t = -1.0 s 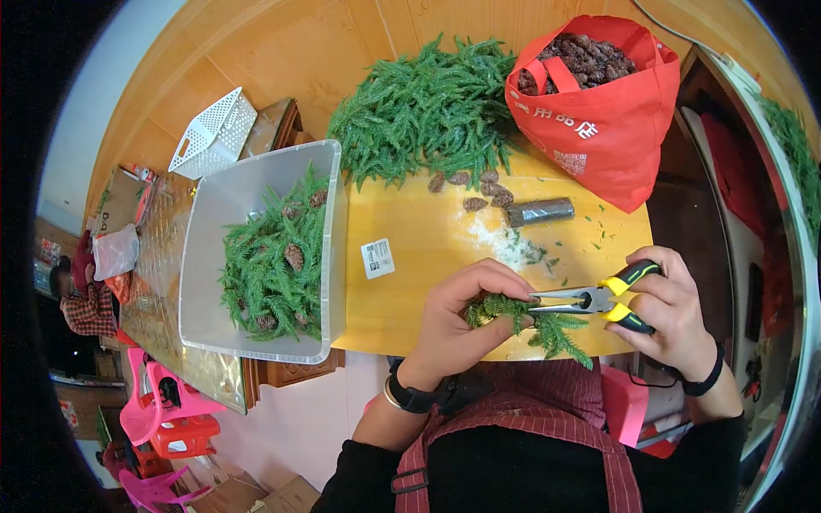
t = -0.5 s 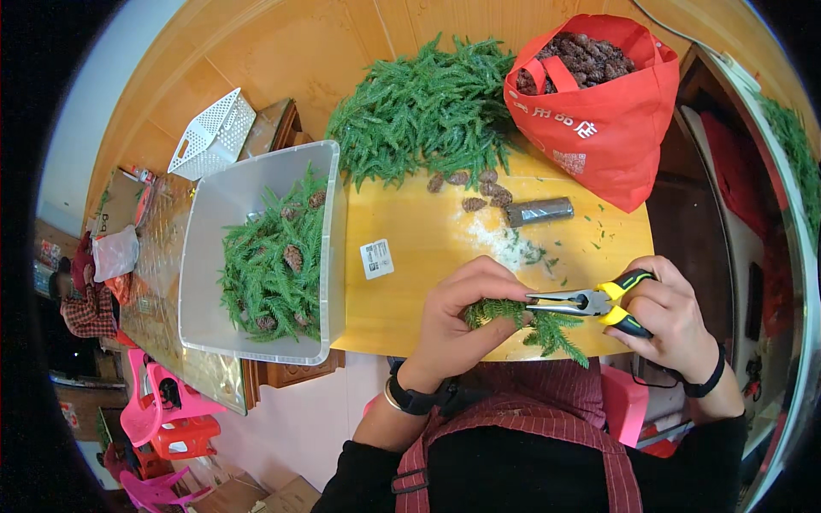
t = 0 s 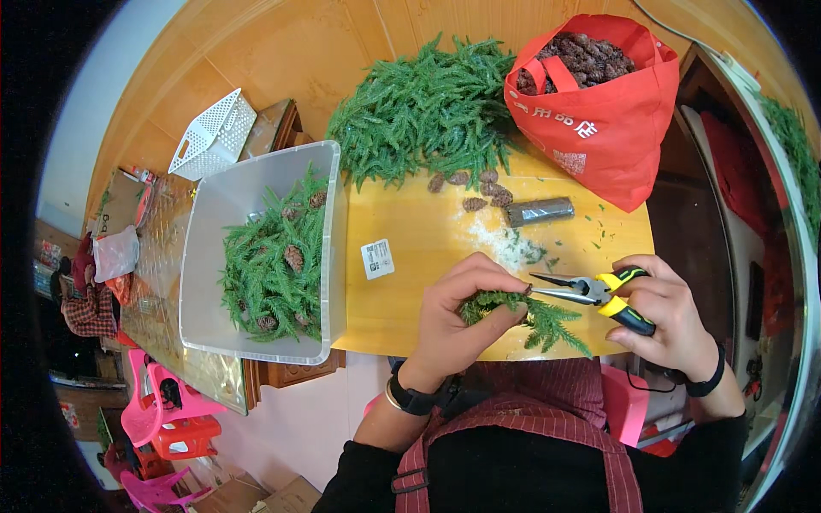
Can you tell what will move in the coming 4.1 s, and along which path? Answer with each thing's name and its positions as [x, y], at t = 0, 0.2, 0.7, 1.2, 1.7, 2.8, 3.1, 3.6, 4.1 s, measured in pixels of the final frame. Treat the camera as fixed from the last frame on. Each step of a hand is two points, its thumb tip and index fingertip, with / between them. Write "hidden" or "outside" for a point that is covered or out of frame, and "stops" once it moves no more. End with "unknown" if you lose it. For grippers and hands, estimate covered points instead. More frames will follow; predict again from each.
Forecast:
yellow and black needle-nose pliers: [599, 291] [599, 288] [598, 293] [591, 301] [586, 301] [581, 303] [583, 294] [582, 298] [586, 291]
green artificial pine sprig with pine cone: [526, 310] [527, 310] [525, 306] [519, 310] [516, 308] [521, 311] [520, 312] [517, 326] [526, 310]
right hand: [608, 340]/[622, 310] [609, 342]/[626, 310] [608, 343]/[631, 320] [604, 350]/[624, 321] [595, 346]/[622, 322] [596, 358]/[613, 329] [600, 352]/[611, 321] [597, 349]/[606, 316] [601, 348]/[607, 312]

